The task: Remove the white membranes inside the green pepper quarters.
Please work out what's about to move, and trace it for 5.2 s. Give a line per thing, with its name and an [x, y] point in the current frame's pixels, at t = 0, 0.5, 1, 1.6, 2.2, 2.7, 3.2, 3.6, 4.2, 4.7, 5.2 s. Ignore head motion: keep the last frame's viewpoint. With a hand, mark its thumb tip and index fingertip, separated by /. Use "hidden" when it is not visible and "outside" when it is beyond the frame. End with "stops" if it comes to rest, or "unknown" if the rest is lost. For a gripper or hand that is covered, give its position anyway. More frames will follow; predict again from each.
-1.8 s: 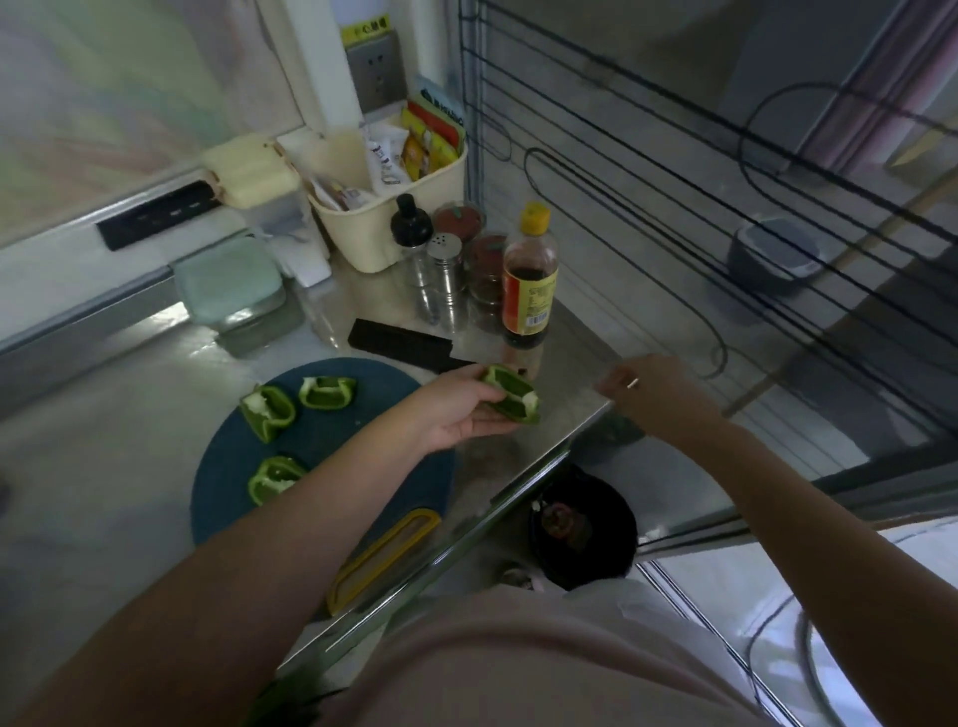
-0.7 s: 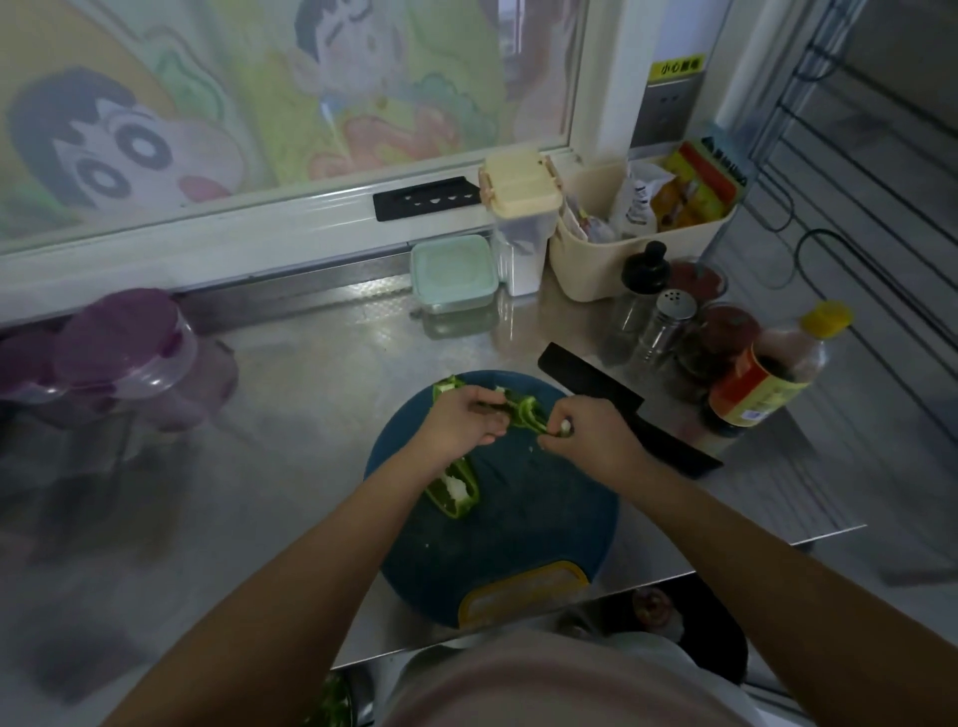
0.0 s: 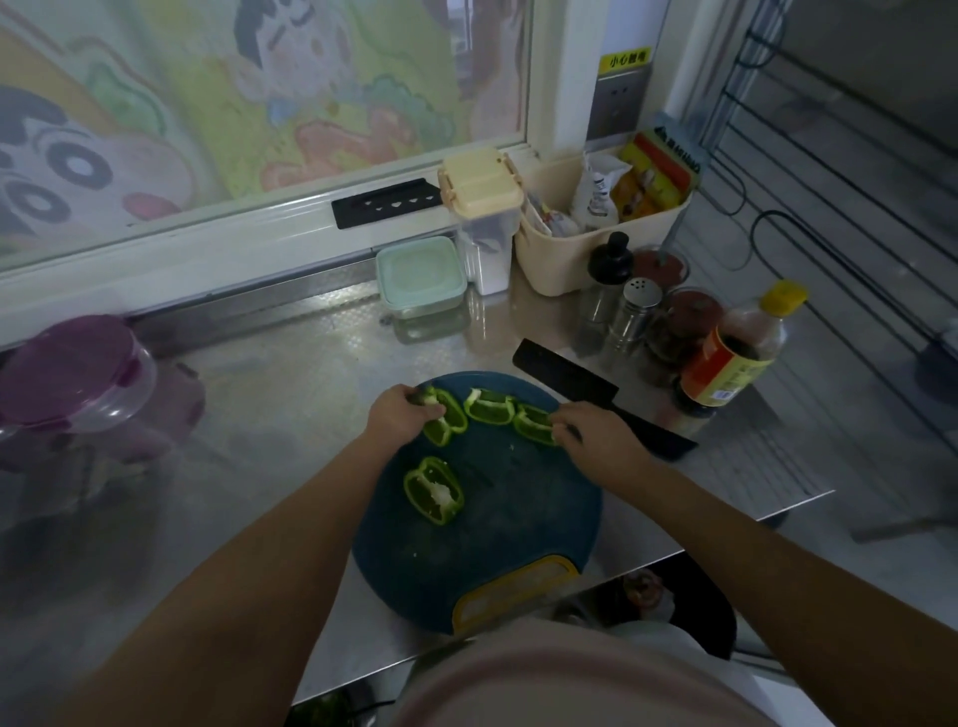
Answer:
two-lobed green pepper quarter: [440, 415] [491, 388] [596, 397] [682, 443] [796, 548] [850, 542] [760, 586] [746, 562] [772, 554] [823, 557] [838, 569]
left hand: [446, 408]/[419, 400] [501, 370]/[503, 373] [581, 364]/[615, 382] [682, 417]/[709, 408] [816, 511]/[833, 508] [875, 521]/[883, 526] [797, 565]/[812, 573] [771, 545]/[791, 548] [775, 565]/[797, 538] [838, 594]/[865, 526] [857, 577]/[890, 551]
right hand: [558, 426]/[550, 422] [552, 387]/[549, 359] [588, 391]/[604, 364] [690, 411]/[680, 435] [821, 518]/[813, 535] [885, 519]/[888, 548] [881, 617]/[874, 629] [814, 624]/[820, 613] [873, 560]/[850, 563] [848, 549]/[848, 540] [863, 548]/[845, 539]

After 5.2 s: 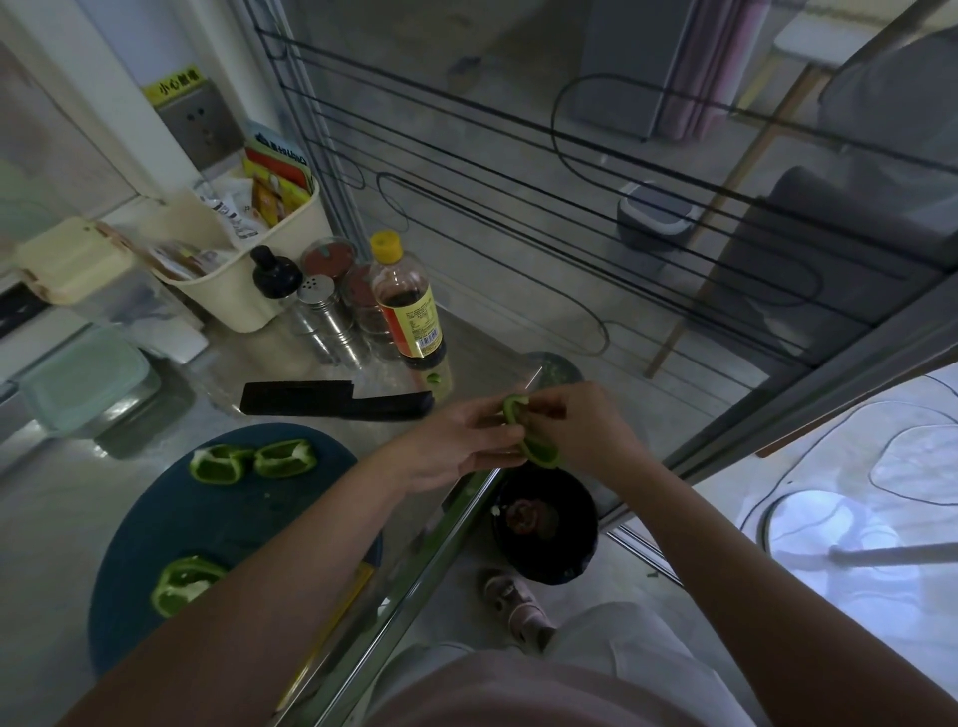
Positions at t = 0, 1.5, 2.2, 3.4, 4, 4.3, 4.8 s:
two-lobed green pepper quarter: [528, 432] [526, 400] [520, 420] [526, 421] [536, 434] [530, 430] [548, 434]
left hand: [518, 435]/[537, 400] [508, 411]/[525, 373] [507, 440]/[524, 384] [514, 439]/[528, 390] [528, 452]/[539, 396] stops
right hand: [515, 411]/[508, 410] [556, 369]/[551, 364] [588, 442]/[569, 440] [530, 407]/[529, 403] [536, 415]/[529, 421] [548, 410]/[545, 424] [553, 415]/[550, 410]

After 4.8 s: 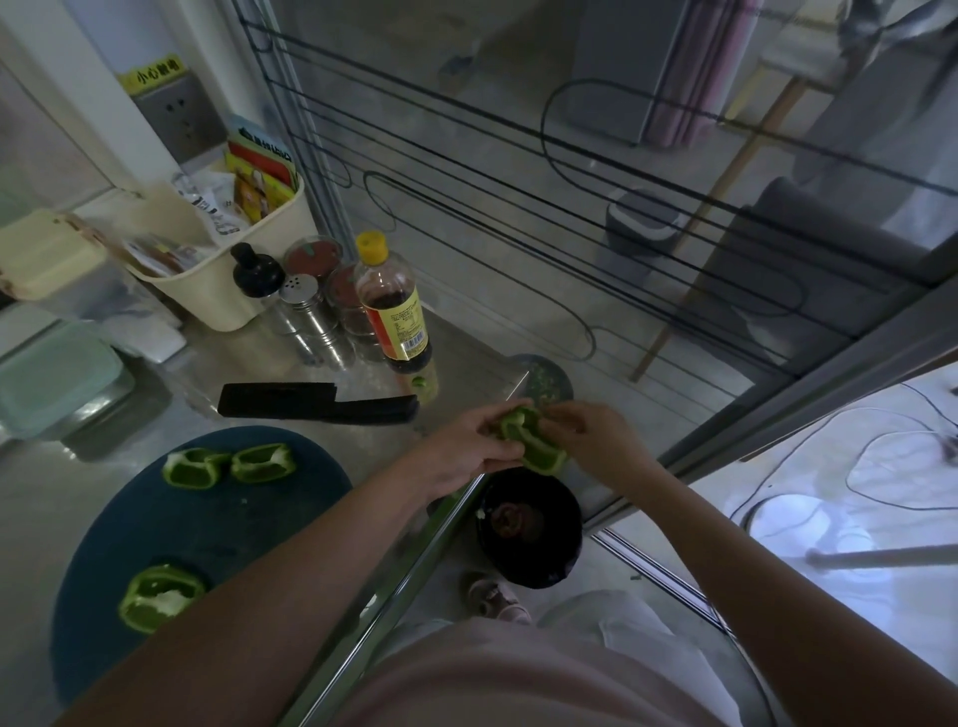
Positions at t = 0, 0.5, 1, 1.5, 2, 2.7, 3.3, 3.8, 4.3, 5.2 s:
two-lobed green pepper quarter: [533, 441] [589, 408] [600, 414] [546, 435] [393, 425] [229, 481] [156, 524] [138, 533] stops
wide green pepper quarter: [162, 598] [162, 598] [162, 598] [162, 598] [162, 598] [162, 598] [162, 598] [142, 608] [181, 534] [490, 458]
small green pepper scrap: [421, 384] [421, 384] [421, 384] [421, 384] [421, 384] [366, 431] [312, 478] stops
left hand: [517, 455]/[530, 406] [537, 448]/[552, 442] [569, 461]/[572, 413] [534, 422]/[543, 416] [388, 444]/[393, 415] [213, 497]/[215, 468] [128, 543]/[113, 531] [146, 595]/[140, 597] [190, 513]/[191, 501] [481, 444]/[485, 436]
right hand: [538, 422]/[535, 417] [609, 391]/[602, 405] [622, 401]/[617, 414] [573, 431]/[562, 425] [441, 386]/[423, 366] [405, 387]/[396, 382] [315, 481]/[304, 465] [261, 486]/[271, 477] [197, 494]/[191, 470] [548, 470]/[553, 464]

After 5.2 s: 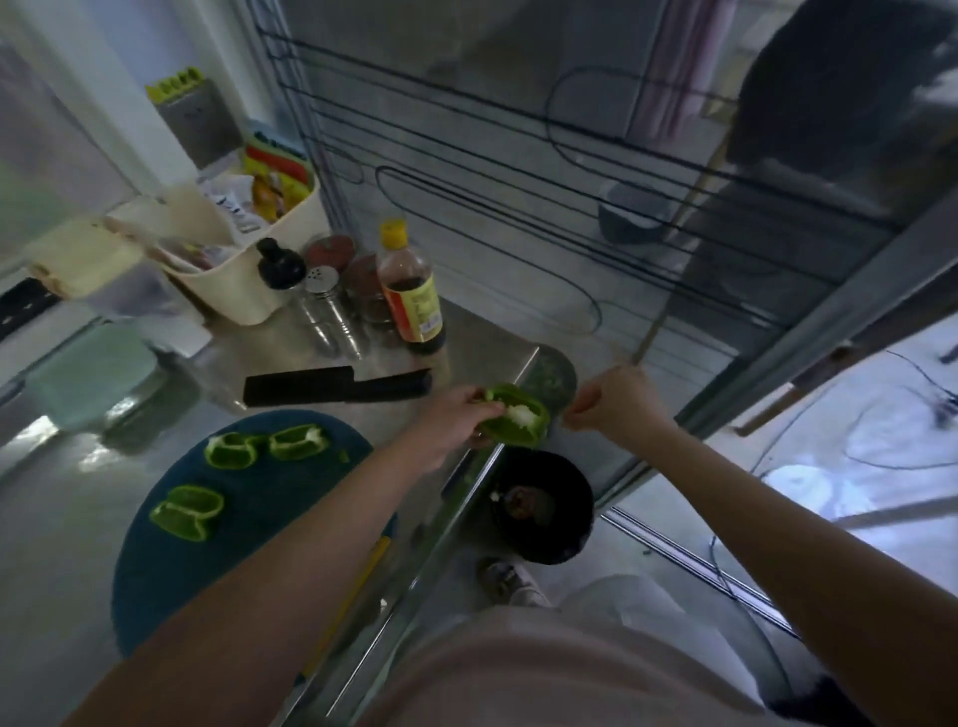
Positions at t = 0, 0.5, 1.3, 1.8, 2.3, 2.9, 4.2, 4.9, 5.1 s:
wide green pepper quarter: [513, 417] [542, 415] [536, 396] [519, 404] [520, 384] [514, 403] [512, 407] [492, 420] [498, 421]
left hand: [503, 407]/[506, 401] [529, 429]/[524, 401] [531, 432]/[532, 364] [523, 421]/[527, 406] [519, 382]/[528, 386] [517, 389]/[514, 379] [516, 391]/[522, 391] [492, 406]/[500, 404] [497, 410]/[503, 401]
right hand: [566, 427]/[570, 422] [594, 401]/[592, 407] [520, 397]/[523, 386] [513, 401]/[512, 398] [526, 378]/[519, 372] [517, 393]/[516, 404] [539, 431]/[533, 423] [563, 433]/[558, 436] [563, 420]/[563, 430]

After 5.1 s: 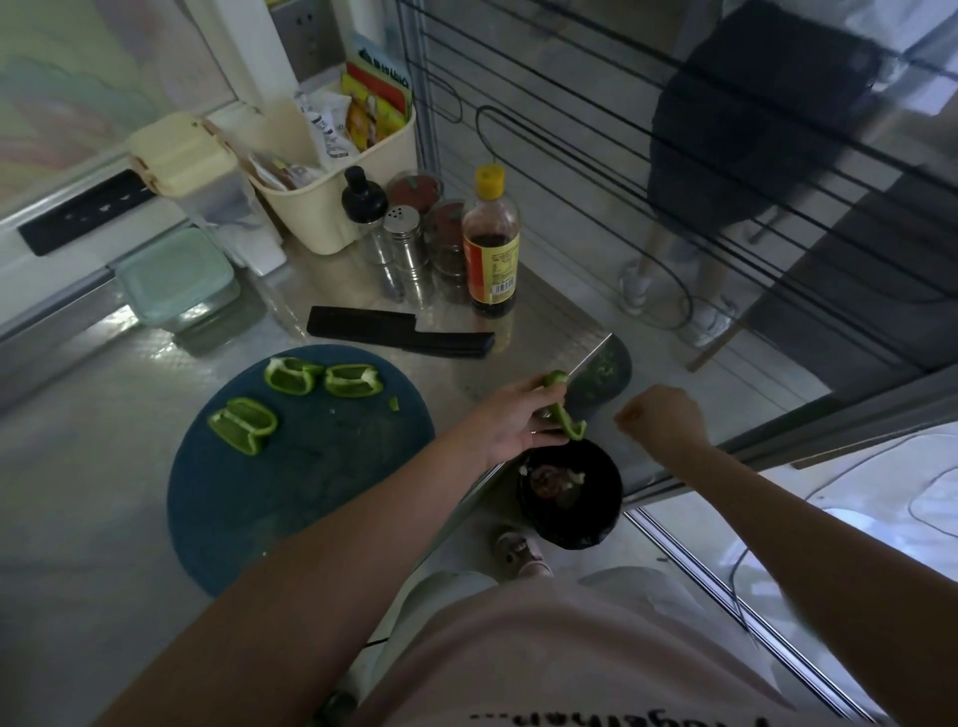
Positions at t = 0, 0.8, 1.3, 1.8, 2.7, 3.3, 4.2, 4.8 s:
wide green pepper quarter: [561, 405] [565, 405] [565, 404] [569, 406] [577, 398] [567, 402] [587, 393] [565, 393]
left hand: [562, 393]/[568, 384] [558, 392]/[570, 391] [553, 390]/[576, 395] [559, 425]/[572, 394] [564, 414]/[578, 375] [560, 419]/[577, 395] [585, 416]/[594, 377] [570, 393]/[574, 381]
right hand: [627, 416]/[623, 427] [640, 403]/[623, 403] [632, 393]/[633, 405] [588, 404]/[599, 401] [589, 404]/[597, 402] [629, 403]/[608, 396] [598, 377]/[586, 379] [653, 402]/[623, 392]

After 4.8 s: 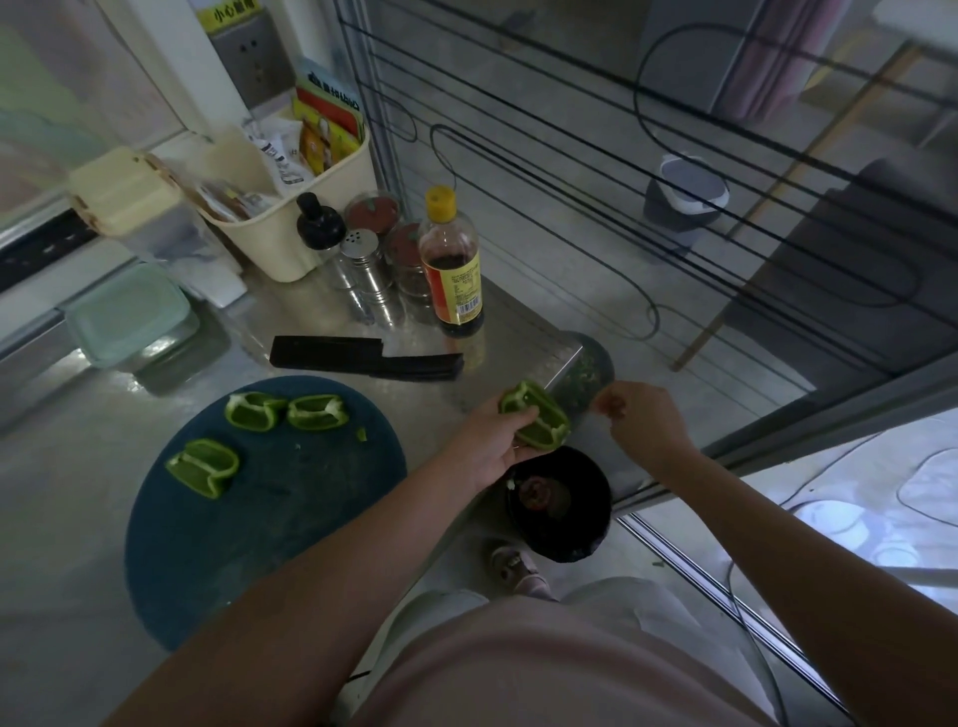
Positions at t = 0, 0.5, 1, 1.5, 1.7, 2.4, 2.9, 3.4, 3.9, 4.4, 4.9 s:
wide green pepper quarter: [534, 415] [539, 419] [562, 421] [558, 421] [550, 418] [563, 424] [564, 429] [558, 428] [567, 430] [567, 437] [536, 419]
left hand: [540, 415]/[543, 401] [553, 430]/[551, 412] [574, 435]/[580, 414] [570, 439]/[569, 419] [562, 435]/[561, 414] [568, 444]/[581, 422] [570, 452]/[582, 427] [562, 450]/[573, 429] [568, 452]/[581, 431] [568, 458]/[580, 439] [540, 441]/[541, 421]
right hand: [625, 418]/[596, 409] [589, 396]/[586, 394] [555, 402]/[554, 395] [566, 408]/[553, 395] [580, 397]/[567, 395] [555, 404]/[553, 395] [564, 406]/[554, 397] [571, 409]/[554, 394] [565, 406]/[558, 398] [566, 412]/[562, 407] [604, 427]/[586, 425]

